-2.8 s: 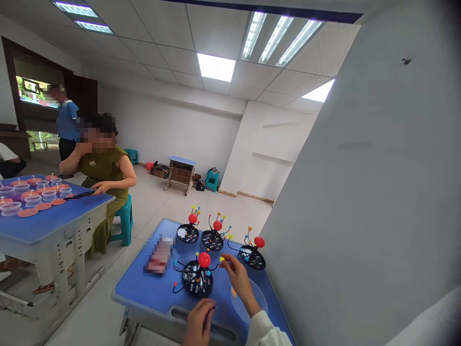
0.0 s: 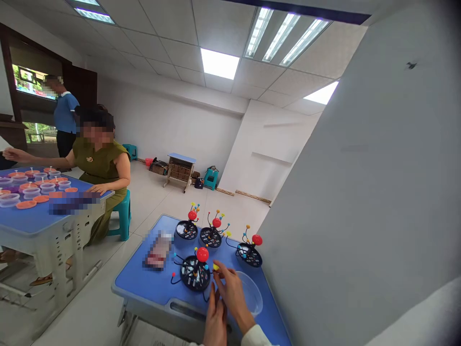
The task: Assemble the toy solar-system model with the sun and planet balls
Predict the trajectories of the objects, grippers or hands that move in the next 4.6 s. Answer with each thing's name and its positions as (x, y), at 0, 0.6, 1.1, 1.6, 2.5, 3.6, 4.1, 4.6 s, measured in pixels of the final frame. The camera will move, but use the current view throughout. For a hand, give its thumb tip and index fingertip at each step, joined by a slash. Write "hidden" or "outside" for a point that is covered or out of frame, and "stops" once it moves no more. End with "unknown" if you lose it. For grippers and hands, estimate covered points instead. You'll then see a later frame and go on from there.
yellow planet ball: (215, 267) (213, 266) (224, 262) stops
orange planet ball: (232, 286) (232, 286) (232, 286) (233, 283) (226, 285) (226, 292) stops
left hand: (219, 293)/(215, 282) (216, 268)/(214, 272) (218, 273)/(222, 275) (205, 311)/(204, 316) (215, 294)/(220, 298) (184, 296)/(185, 290) (174, 277)/(165, 262) (174, 272)/(176, 265)
right hand: (215, 269)/(210, 261) (216, 267)/(212, 265) (229, 260)/(225, 257) (233, 280)/(229, 278) (229, 287)/(223, 276) (227, 293)/(221, 282) (231, 294)/(221, 286) (237, 293)/(224, 284)

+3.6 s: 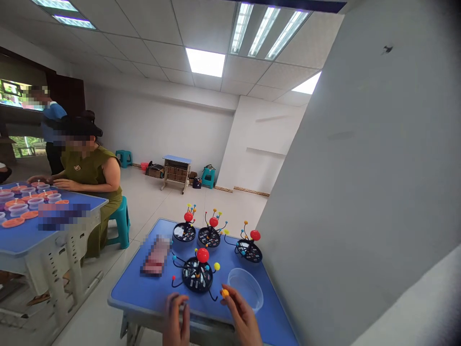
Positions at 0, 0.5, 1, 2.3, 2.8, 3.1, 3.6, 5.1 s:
orange planet ball: (225, 293) (225, 295) (227, 292) (221, 284) (220, 284) (220, 286) (217, 288) (195, 283)
left hand: (184, 302)/(185, 296) (172, 283)/(163, 268) (172, 278)/(174, 270) (212, 307)/(217, 292) (216, 288)/(222, 288) (217, 288)/(222, 291) (215, 287)/(220, 294) (206, 303)/(210, 291)
right hand: (226, 294)/(220, 283) (230, 295)/(220, 287) (235, 293)/(224, 285) (225, 282)/(217, 278) (222, 283)/(217, 280) (221, 283)/(216, 279) (216, 288)/(212, 282) (227, 297)/(217, 278)

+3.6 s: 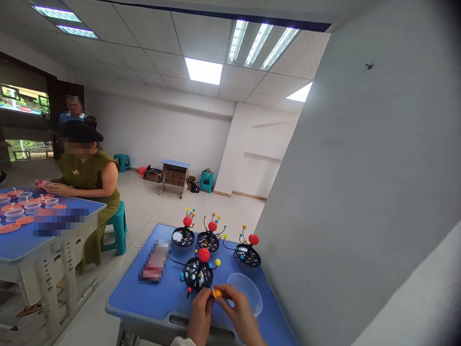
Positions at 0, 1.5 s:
orange planet ball: (217, 293) (194, 288)
left hand: (214, 292)/(220, 299) (205, 309)/(210, 297)
right hand: (215, 293)/(211, 287) (226, 303)/(216, 283)

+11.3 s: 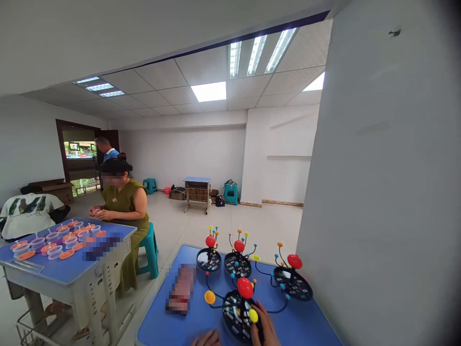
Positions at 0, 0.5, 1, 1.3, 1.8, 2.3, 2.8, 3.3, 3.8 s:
right hand: (252, 318)/(248, 302) (251, 318)/(251, 311) (252, 316)/(250, 322) (251, 316)/(249, 319) (252, 316)/(249, 317) (252, 315)/(249, 319) stops

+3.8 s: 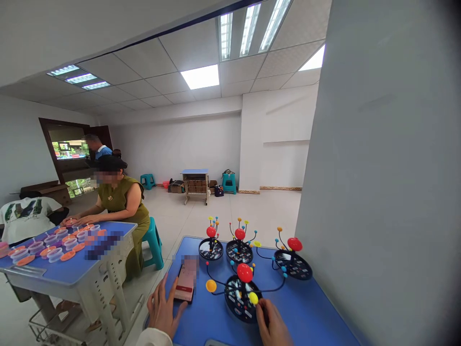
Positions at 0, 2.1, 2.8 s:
yellow planet ball: (253, 298) (264, 306) (328, 325)
orange planet ball: (211, 285) (218, 289) (268, 301)
black solar-system model with red sun: (243, 297) (253, 306) (301, 318)
left hand: (180, 292)/(176, 276) (175, 278)/(178, 266) (222, 282)/(219, 264)
right hand: (256, 302)/(254, 304) (254, 327)/(265, 316) outside/(321, 336)

